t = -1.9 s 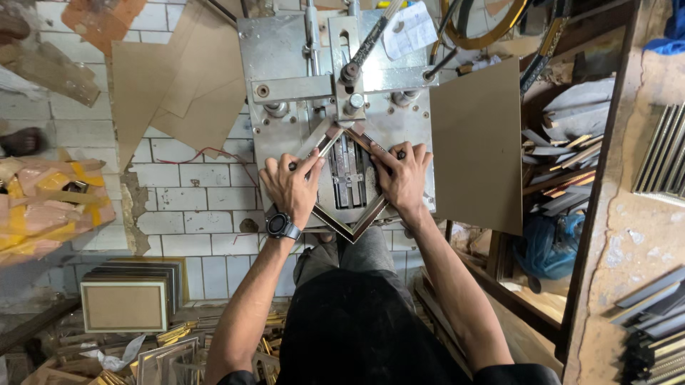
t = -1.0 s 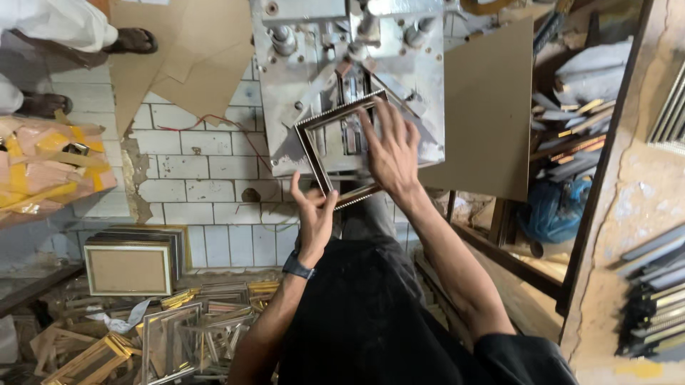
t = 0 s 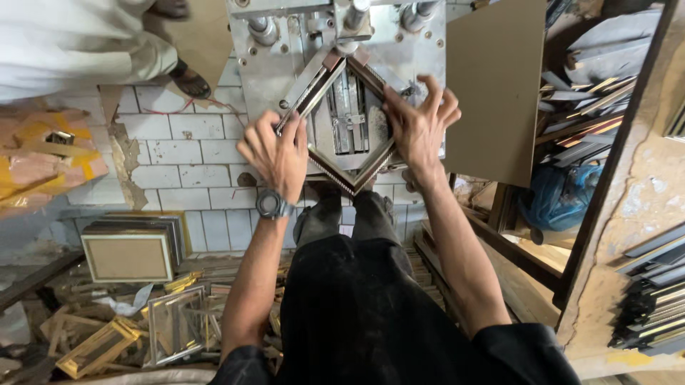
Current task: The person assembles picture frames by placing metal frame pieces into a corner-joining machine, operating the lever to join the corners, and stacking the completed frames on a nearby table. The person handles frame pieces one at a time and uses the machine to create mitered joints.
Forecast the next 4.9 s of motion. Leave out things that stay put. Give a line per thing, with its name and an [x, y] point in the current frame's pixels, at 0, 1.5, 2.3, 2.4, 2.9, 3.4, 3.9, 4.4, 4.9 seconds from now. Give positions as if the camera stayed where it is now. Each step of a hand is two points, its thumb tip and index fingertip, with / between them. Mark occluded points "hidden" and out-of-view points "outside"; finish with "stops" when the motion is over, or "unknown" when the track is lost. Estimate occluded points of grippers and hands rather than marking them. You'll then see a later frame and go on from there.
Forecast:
dark brown picture frame: [349, 126] [355, 131] [352, 132] [350, 133] [351, 139] [349, 139] [349, 142] [351, 186] outside
left hand: [303, 123]/[296, 116] [320, 105]/[315, 92] [320, 105]/[315, 91] [320, 105]/[315, 90] [322, 103]/[316, 88] [319, 106]/[314, 92] [320, 109]/[312, 95] [337, 221]/[340, 225] [531, 228]/[533, 197]
right hand: [384, 108]/[386, 93] [382, 102]/[381, 87] [381, 103]/[381, 88] [381, 102]/[381, 88] [382, 101]/[380, 86] [380, 103]/[379, 89] [379, 106]/[379, 90] [376, 252]/[369, 232] outside

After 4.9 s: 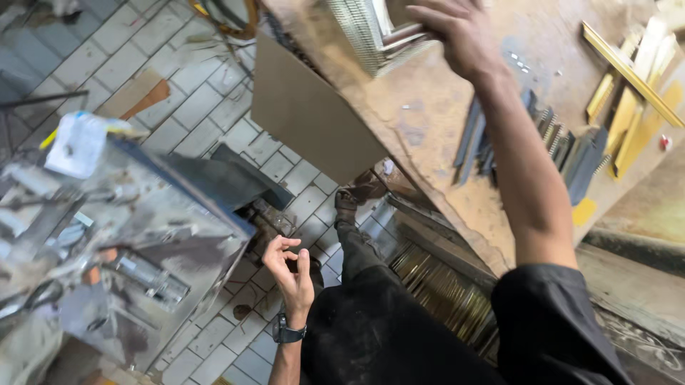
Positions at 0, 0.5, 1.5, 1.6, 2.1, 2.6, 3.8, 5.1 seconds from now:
dark brown picture frame: [412, 16] outside stops
short mitered frame strip: hidden hidden [150, 296] [123, 303] [110, 270] [112, 278] [120, 284] [153, 326]
long mitered frame strip: hidden hidden [459, 131] [328, 161] [167, 224] [186, 226] [166, 238] [179, 240]
left hand: [304, 252]/[282, 238] [473, 119]/[496, 106] [160, 317]/[145, 312] [141, 315]/[128, 311] [119, 289]/[98, 284] [119, 292]/[97, 286] [123, 315]/[93, 319] [291, 241]/[281, 236]
right hand: [427, 26]/[410, 10] [526, 107]/[557, 96] [437, 131]/[443, 134] [355, 183]/[344, 176] [164, 242]/[150, 236] [160, 240]/[141, 235] [173, 239]/[158, 227] [538, 106]/[543, 100]

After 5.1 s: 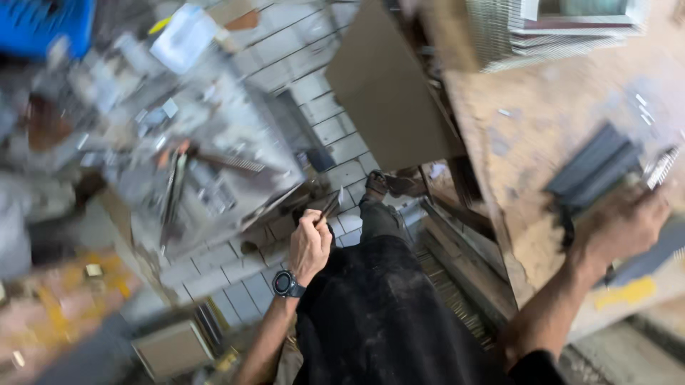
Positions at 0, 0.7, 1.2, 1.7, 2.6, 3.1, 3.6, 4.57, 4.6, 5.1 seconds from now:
short mitered frame strip: [173, 192] [173, 192] [173, 192] [173, 192] [165, 247] [190, 159] [197, 173] [195, 254] [191, 251] [175, 247]
long mitered frame strip: [227, 160] [227, 160] [227, 160] [227, 160] [240, 225] [265, 210] [264, 223] [187, 206] stops
short mitered frame strip: [327, 206] [156, 214] [160, 194] [165, 196] [175, 234] [200, 238] [209, 248] [201, 177] [195, 173] [209, 172]
long mitered frame strip: [658, 173] [200, 215] [199, 172] [212, 174] [189, 196] [160, 188] [173, 205] [241, 213] [237, 211] [234, 223]
left hand: [325, 221]/[317, 213] [154, 240]/[145, 229] [168, 214]/[155, 203] [173, 212]/[159, 202] [203, 241]/[199, 232] [170, 196]/[155, 187] [183, 211]/[171, 202] [178, 229]/[164, 220] [174, 224]/[160, 214] [172, 211]/[160, 202]
right hand: [629, 185]/[637, 180] [226, 217]/[203, 205] [212, 180]/[200, 170] [219, 178]/[205, 170] [228, 199]/[205, 193] [218, 163]/[211, 153] [227, 180]/[214, 171] [235, 182]/[239, 174] [232, 178]/[232, 169] [228, 183]/[215, 174]

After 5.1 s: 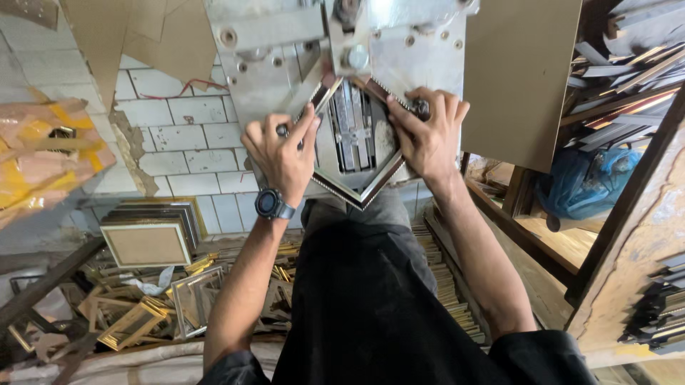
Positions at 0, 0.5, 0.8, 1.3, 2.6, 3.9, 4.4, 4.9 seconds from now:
short mitered frame strip: [334, 187] [343, 192] [338, 211] hidden hidden hidden hidden hidden
long mitered frame strip: [316, 110] [322, 104] [341, 129] hidden hidden hidden hidden hidden
short mitered frame strip: [387, 99] [389, 96] [407, 134] hidden hidden hidden hidden hidden
long mitered frame strip: [385, 176] [391, 172] [389, 204] hidden hidden hidden hidden hidden
short mitered frame strip: hidden hidden hidden hidden [672, 246] outside [349, 116] [339, 89]
long mitered frame strip: hidden hidden hidden hidden outside [661, 360] [433, 147] [401, 90]
left hand: [316, 123]/[311, 107] [322, 141]/[313, 115] [316, 164]/[307, 144] [422, 206]/[420, 193] [672, 261]/[671, 259] outside [336, 151]/[334, 134] [330, 110]/[328, 91]
right hand: [393, 121]/[389, 104] [386, 159]/[387, 137] [372, 235]/[385, 202] outside outside outside [453, 185]/[456, 163] [416, 114]/[415, 97]

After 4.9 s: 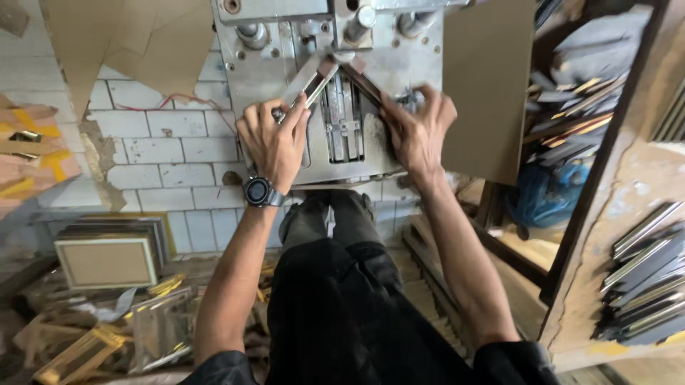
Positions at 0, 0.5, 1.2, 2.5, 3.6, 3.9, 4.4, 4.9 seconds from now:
short mitered frame strip: [315, 88] [307, 84] [317, 91] [317, 168] stops
long mitered frame strip: [372, 92] [380, 93] [367, 97] [372, 161] stops
short mitered frame strip: hidden hidden hidden [671, 234] [310, 120] [317, 94] [321, 100] [327, 99]
long mitered frame strip: hidden hidden hidden outside [361, 156] [383, 113] [388, 104] [381, 103]
left hand: [306, 107]/[304, 89] [307, 105]/[305, 84] [310, 100]/[307, 87] [666, 232]/[681, 234] [292, 146]/[292, 128] [311, 124]/[307, 108] [318, 123]/[316, 106] [321, 121]/[318, 106]
right hand: [386, 113]/[385, 97] [377, 98]/[374, 79] [373, 102]/[375, 85] outside [388, 178]/[384, 160] [405, 137]/[399, 119] [387, 115]/[384, 98] [385, 113]/[386, 96]

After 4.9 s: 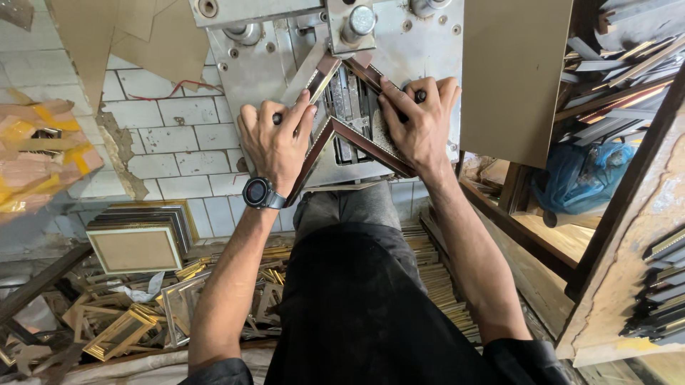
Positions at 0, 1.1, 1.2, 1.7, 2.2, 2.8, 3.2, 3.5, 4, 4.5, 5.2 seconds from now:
short mitered frame strip: [310, 160] [310, 160] [310, 160] [310, 160] [310, 160] [310, 160] [310, 160] [310, 160] [333, 163] [385, 75] [399, 83]
long mitered frame strip: [372, 148] [372, 148] [372, 148] [372, 148] [372, 148] [372, 148] [372, 148] [372, 148] [378, 182] [390, 167] [385, 164]
short mitered frame strip: [318, 83] [318, 81] [319, 77] [320, 82] [317, 83] [315, 84] [310, 81] [311, 101] [304, 146] [339, 180] [337, 172]
long mitered frame strip: [380, 86] [388, 100] [387, 96] [385, 102] [383, 104] [383, 89] [383, 85] [387, 111] [338, 118] [318, 88] [317, 86]
left hand: [312, 108]/[308, 91] [312, 107]/[306, 89] [311, 109]/[306, 87] [312, 108]/[308, 91] [310, 110]/[304, 94] [311, 109]/[306, 90] [310, 108]/[305, 88] [309, 121]/[304, 104] [343, 168]/[361, 158] [319, 105]/[313, 86] [321, 105]/[315, 87]
right hand: [385, 97]/[384, 78] [418, 98]/[427, 82] [418, 98]/[425, 85] [414, 98]/[423, 86] [415, 108]/[451, 85] [388, 103]/[386, 84] [384, 105]/[383, 86] [389, 119]/[380, 99] [391, 130]/[371, 109] [396, 95]/[398, 78] [395, 96]/[391, 76]

